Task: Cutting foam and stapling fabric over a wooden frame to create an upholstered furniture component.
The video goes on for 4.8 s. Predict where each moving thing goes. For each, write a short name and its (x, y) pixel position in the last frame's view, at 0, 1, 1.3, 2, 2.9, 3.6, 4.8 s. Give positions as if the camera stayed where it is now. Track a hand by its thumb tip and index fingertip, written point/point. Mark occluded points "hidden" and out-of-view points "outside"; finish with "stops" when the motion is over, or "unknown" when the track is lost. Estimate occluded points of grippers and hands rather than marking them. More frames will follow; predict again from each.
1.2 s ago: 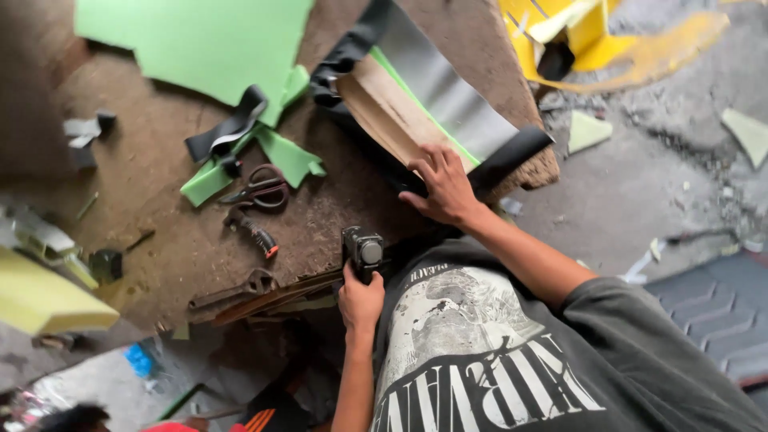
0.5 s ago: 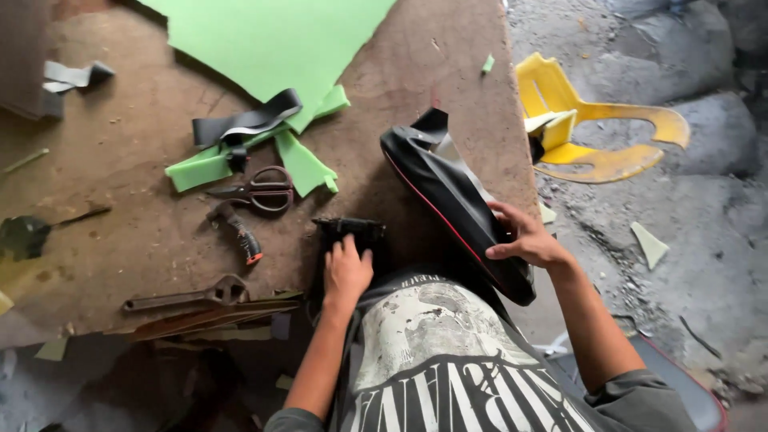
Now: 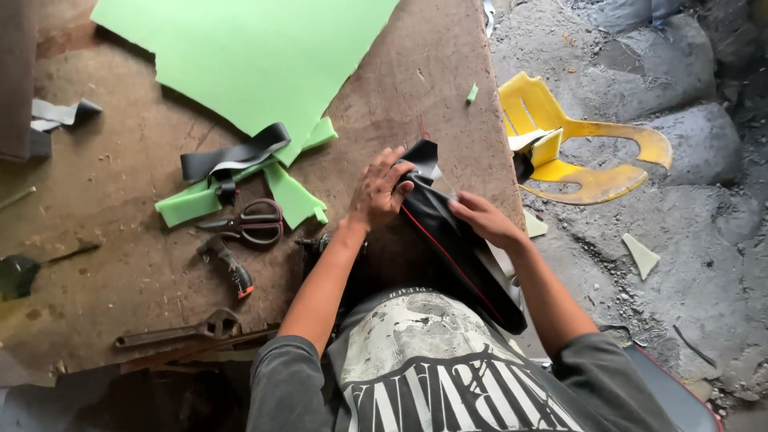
black pneumatic staple gun: (316, 250) (316, 250) (316, 250) (322, 285) (396, 281) (319, 281) (303, 264)
wooden frame with foam and black vinyl cover: (456, 240) (441, 209) (429, 221) (446, 241) (460, 231) (454, 233) (429, 233)
left hand: (414, 189)/(413, 165) (408, 157)/(411, 161) (365, 207)/(352, 195) (343, 310)/(338, 320) (395, 316)/(394, 304) (337, 299)/(310, 296) (384, 244)/(371, 210)
right hand: (452, 204)/(452, 213) (422, 175)/(437, 194) (411, 182)/(424, 200) (376, 209)/(387, 213) (369, 225)/(383, 225) (367, 256)/(378, 220) (382, 212)/(390, 222)

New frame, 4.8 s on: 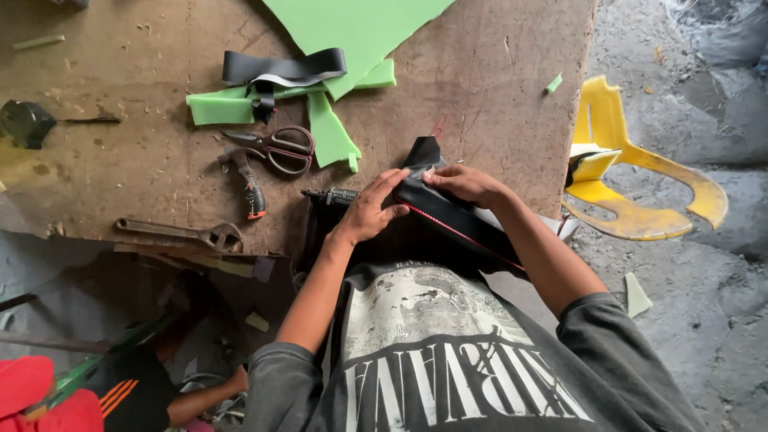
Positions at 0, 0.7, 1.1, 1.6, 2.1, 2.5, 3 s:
black pneumatic staple gun: (324, 206) (333, 207) (333, 244) (367, 248) (375, 239) (390, 253) (385, 257)
wooden frame with foam and black vinyl cover: (462, 216) (482, 230) (497, 245) stops
left hand: (412, 212)/(410, 172) (354, 248)/(337, 215) (336, 270)/(330, 274) (355, 281)/(348, 287) (362, 270)/(360, 273) (376, 282)/(370, 283) (370, 282)/(367, 284)
right hand: (421, 178)/(425, 191) (411, 205)/(423, 210) (409, 220)/(422, 215) (407, 219)/(422, 221) (407, 218)/(420, 219) (405, 216)/(419, 220) (412, 213)/(419, 214)

